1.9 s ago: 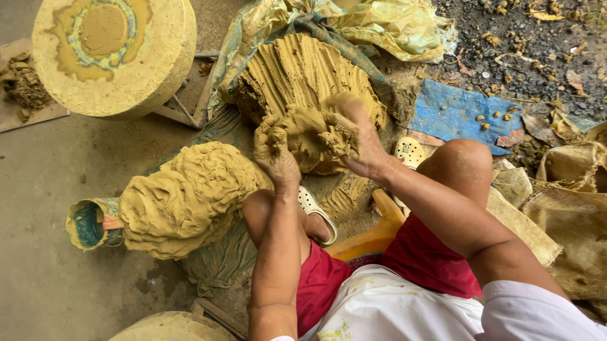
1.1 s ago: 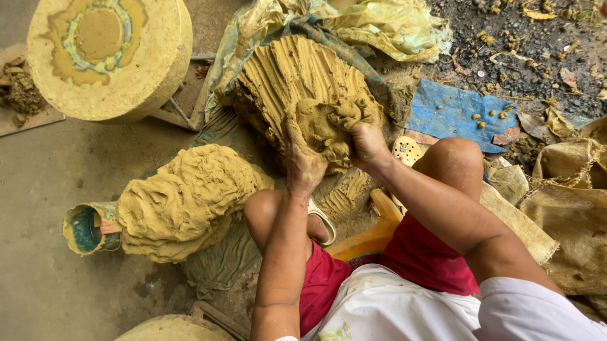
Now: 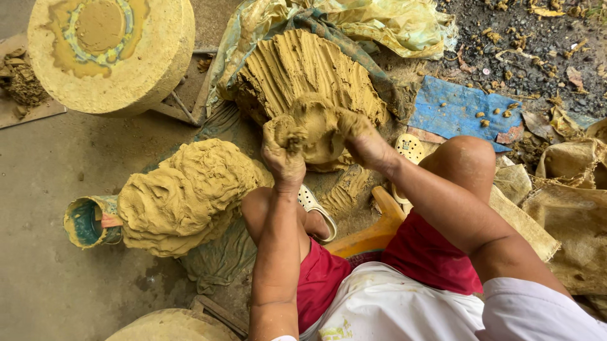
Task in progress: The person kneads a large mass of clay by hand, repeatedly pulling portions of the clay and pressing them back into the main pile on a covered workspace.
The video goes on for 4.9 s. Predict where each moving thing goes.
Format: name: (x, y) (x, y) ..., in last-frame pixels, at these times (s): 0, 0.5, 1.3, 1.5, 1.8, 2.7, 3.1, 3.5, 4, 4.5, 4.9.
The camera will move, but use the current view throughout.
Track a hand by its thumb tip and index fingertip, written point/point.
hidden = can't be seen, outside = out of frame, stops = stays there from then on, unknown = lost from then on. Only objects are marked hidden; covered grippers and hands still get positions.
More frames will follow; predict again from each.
lump of yellow clay: (316, 131) (330, 129) (331, 126) (336, 122) (324, 129) (331, 139) (404, 72) (296, 129) (207, 177) hidden hidden
left hand: (298, 135)/(285, 118) (312, 146)/(286, 114) (306, 137)/(286, 111) (290, 135)/(265, 100) (295, 127)/(294, 123) (302, 134)/(311, 112) (201, 161)/(162, 151) (167, 200)/(139, 201) (167, 200)/(136, 201) (154, 201)/(123, 213) (163, 202)/(127, 213)
right hand: (334, 123)/(325, 109) (341, 111)/(342, 101) (338, 129)/(335, 99) (349, 97)/(354, 82) (339, 122)/(342, 103) (344, 136)/(352, 100) (397, 65)/(420, 37) (281, 129)/(288, 89) (231, 197)/(218, 178) (402, 74)/(396, 67) (342, 164)/(342, 147)

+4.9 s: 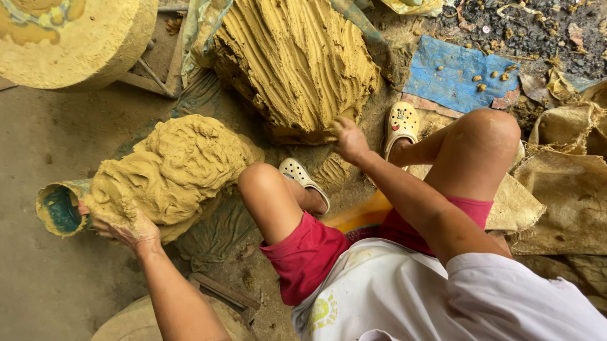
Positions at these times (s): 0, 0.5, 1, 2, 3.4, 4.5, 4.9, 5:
lump of yellow clay: hidden hidden (308, 27) (330, 126) (303, 93) (323, 112) (303, 111) (309, 117)
left hand: (132, 195)/(89, 210) (134, 205)/(94, 215) (152, 223)/(113, 231) (150, 203)/(106, 212) (300, 91)/(289, 81) (303, 97)/(307, 90) (274, 97)/(288, 110) (274, 101)/(289, 112)
right hand: (331, 141)/(330, 124) (325, 40)/(328, 8) (307, 22)/(306, 22) (325, 100)/(325, 113) (364, 63)/(359, 32) (337, 115)/(338, 56) (344, 111)/(345, 93) (332, 136)/(331, 113)

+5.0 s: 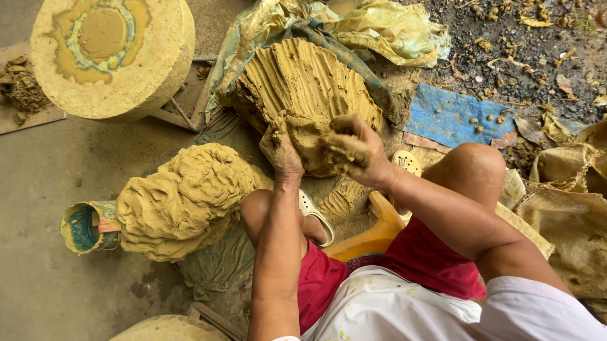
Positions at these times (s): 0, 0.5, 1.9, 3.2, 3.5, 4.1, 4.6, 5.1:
lump of yellow clay: (307, 140) (308, 138) (318, 121) (320, 117) (324, 126) (309, 134) (324, 138) (311, 128)
left hand: (277, 125)/(290, 136) (280, 123)/(286, 121) (298, 138)/(290, 126) (282, 127)/(282, 112) (315, 136)/(306, 108) (285, 128)/(290, 120) (304, 133)/(294, 105) (275, 128)/(292, 118)
right hand: (326, 155)/(324, 135) (318, 158)/(313, 131) (335, 140)/(343, 77) (327, 117)/(323, 85) (336, 128)/(330, 100) (319, 158)/(322, 97) (330, 125)/(329, 111) (324, 154)/(328, 88)

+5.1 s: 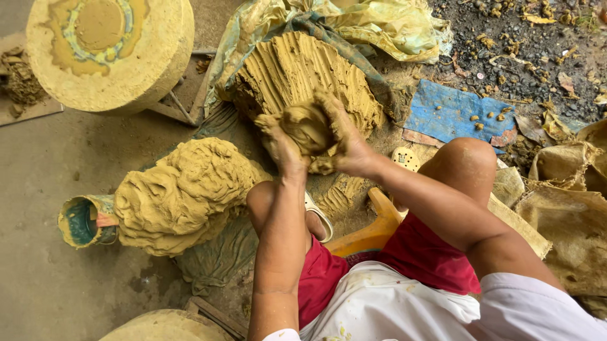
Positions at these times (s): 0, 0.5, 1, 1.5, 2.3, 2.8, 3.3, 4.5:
lump of yellow clay: (307, 128) (326, 131) (308, 127) (328, 121) (298, 140) (297, 142) (289, 136) (317, 129)
left hand: (271, 128)/(288, 118) (311, 128)/(310, 108) (281, 120)/(290, 121) (289, 133)/(287, 103) (275, 120)/(276, 122) (278, 119)/(278, 126) (259, 121)/(262, 111) (313, 123)/(314, 123)
right hand: (321, 154)/(324, 88) (336, 126)/(326, 109) (317, 158)/(326, 79) (330, 114)/(331, 102) (320, 140)/(318, 126) (334, 153)/(310, 145) (363, 148)/(350, 148) (324, 145)/(317, 99)

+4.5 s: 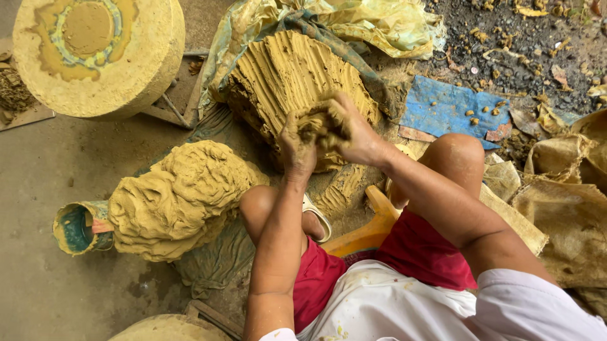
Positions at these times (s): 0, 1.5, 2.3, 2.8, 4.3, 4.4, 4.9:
lump of yellow clay: (318, 128) (308, 128) (307, 138) (315, 144) (323, 136) (321, 138) (330, 106)
left hand: (314, 122)/(315, 122) (294, 126)/(285, 118) (280, 129)/(279, 132) (304, 133)/(305, 132) (301, 130)/(305, 132) (302, 126)/(307, 130) (322, 137)/(280, 98)
right hand: (324, 144)/(317, 98) (336, 123)/(330, 92) (323, 147)/(333, 109) (333, 149)/(321, 128) (338, 139)/(344, 112) (342, 143)/(351, 111) (340, 104)/(340, 87)

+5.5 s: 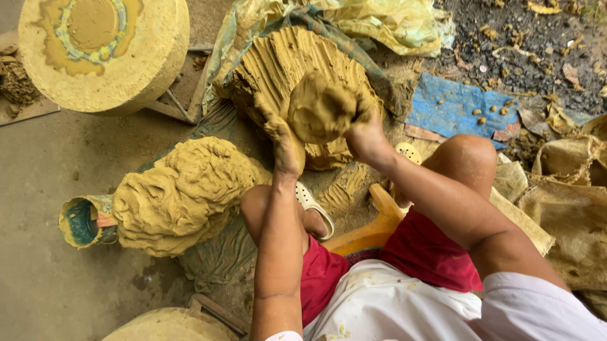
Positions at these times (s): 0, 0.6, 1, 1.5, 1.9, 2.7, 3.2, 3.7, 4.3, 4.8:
lump of yellow clay: (322, 108) (330, 96) (399, 34) (232, 109) (199, 176) hidden hidden hidden hidden hidden
lump of yellow clay: hidden hidden hidden hidden hidden hidden hidden hidden (297, 76) (300, 104)
left hand: (281, 121)/(274, 97) (315, 127)/(311, 111) (191, 145)/(153, 132) (159, 194)/(132, 199) (158, 195)/(130, 201) (152, 202)/(126, 214) (156, 206)/(124, 216) (162, 235)/(138, 242) (164, 234)/(141, 238) (155, 234)/(134, 235)
right hand: (344, 128)/(347, 103) (348, 119)/(351, 84) (414, 47)/(424, 25) (243, 181)/(229, 160) (231, 201)/(207, 177) (384, 123)/(382, 127) (355, 84)/(349, 75) (298, 50)/(297, 46) (301, 71)/(303, 71) (297, 96)/(306, 93)

